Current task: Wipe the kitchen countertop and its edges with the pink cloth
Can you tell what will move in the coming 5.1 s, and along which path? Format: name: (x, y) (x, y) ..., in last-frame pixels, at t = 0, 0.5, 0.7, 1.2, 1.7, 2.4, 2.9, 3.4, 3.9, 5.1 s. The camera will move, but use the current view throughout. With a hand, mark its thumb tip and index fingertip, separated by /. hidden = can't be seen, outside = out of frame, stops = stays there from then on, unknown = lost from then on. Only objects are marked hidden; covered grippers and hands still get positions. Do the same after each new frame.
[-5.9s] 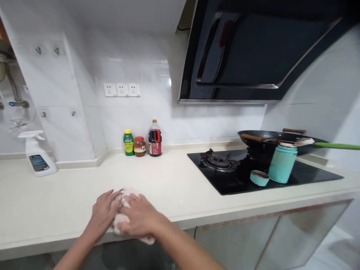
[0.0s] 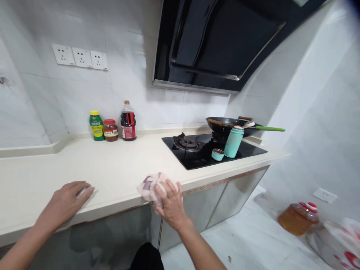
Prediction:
pink cloth: (154, 188) (212, 174) (215, 174) (200, 177) (112, 206) (171, 195) (93, 218) (105, 217) (144, 197) outside
left hand: (91, 190)/(90, 189) (90, 190)/(90, 189) (91, 190)/(90, 190) (94, 191)/(92, 190) (92, 192)/(90, 193) (91, 192)/(90, 194) (81, 195)/(87, 189) (114, 234)/(110, 199) (156, 203)/(156, 191) outside
right hand: (157, 204)/(155, 188) (216, 183)/(214, 170) (219, 181)/(217, 169) (200, 191)/(200, 174) (121, 231)/(106, 201) (177, 200)/(169, 185) (101, 225)/(92, 208) (143, 182)/(139, 176) (161, 177)/(162, 177) (162, 181)/(161, 179)

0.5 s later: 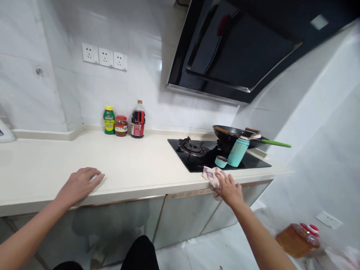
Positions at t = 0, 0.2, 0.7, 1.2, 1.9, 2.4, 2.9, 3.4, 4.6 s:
pink cloth: (214, 178) (216, 179) (202, 179) (119, 193) (172, 193) (102, 201) (111, 202) (147, 190) outside
left hand: (101, 176)/(100, 176) (102, 176)/(100, 176) (105, 178)/(102, 176) (103, 178)/(100, 179) (103, 177)/(100, 180) (95, 178)/(99, 174) (118, 219)/(117, 187) (158, 197)/(159, 186) outside
right hand: (217, 188)/(216, 175) (220, 187)/(219, 175) (201, 193)/(202, 177) (125, 217)/(115, 188) (178, 198)/(172, 183) (108, 208)/(102, 192) (149, 176)/(145, 170) (165, 175)/(165, 175) (165, 178)/(164, 176)

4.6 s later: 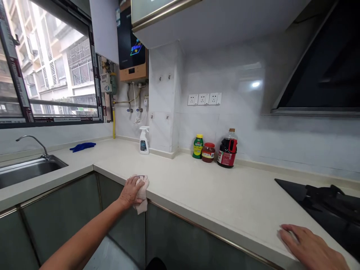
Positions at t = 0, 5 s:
pink cloth: (141, 192) (209, 220)
left hand: (140, 199)/(144, 184) (221, 244)/(227, 222)

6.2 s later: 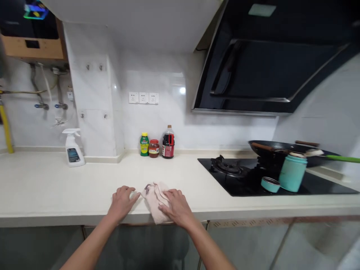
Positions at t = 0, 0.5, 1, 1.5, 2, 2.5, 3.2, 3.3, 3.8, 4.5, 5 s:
pink cloth: (157, 200) (164, 200) (171, 201) (147, 202) (217, 201) (154, 203) (231, 205) (242, 203) (204, 194) (141, 193) (178, 204)
left hand: (136, 193)/(135, 191) (137, 192)/(135, 192) (137, 193)/(135, 193) (132, 186)/(131, 189) (133, 188)/(132, 191) (136, 190)/(134, 191) (136, 188)/(134, 191) (137, 189)/(135, 191) (139, 193)/(136, 194) (135, 189)/(130, 181) (137, 190)/(136, 192)
right hand: (161, 206)/(161, 194) (178, 179)/(174, 187) (171, 193)/(175, 185) (135, 221)/(140, 202) (213, 210)/(212, 197) (146, 222)/(150, 203) (238, 221)/(227, 199) (250, 219)/(237, 200) (201, 190)/(200, 186) (129, 193)/(131, 184) (174, 202)/(172, 196)

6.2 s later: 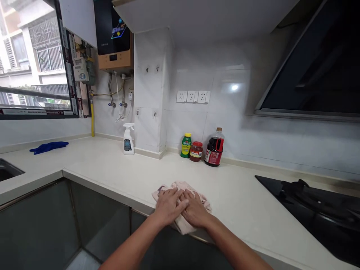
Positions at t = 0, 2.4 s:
pink cloth: (182, 205) (157, 206)
left hand: (188, 203)/(185, 192) (156, 230)/(163, 200)

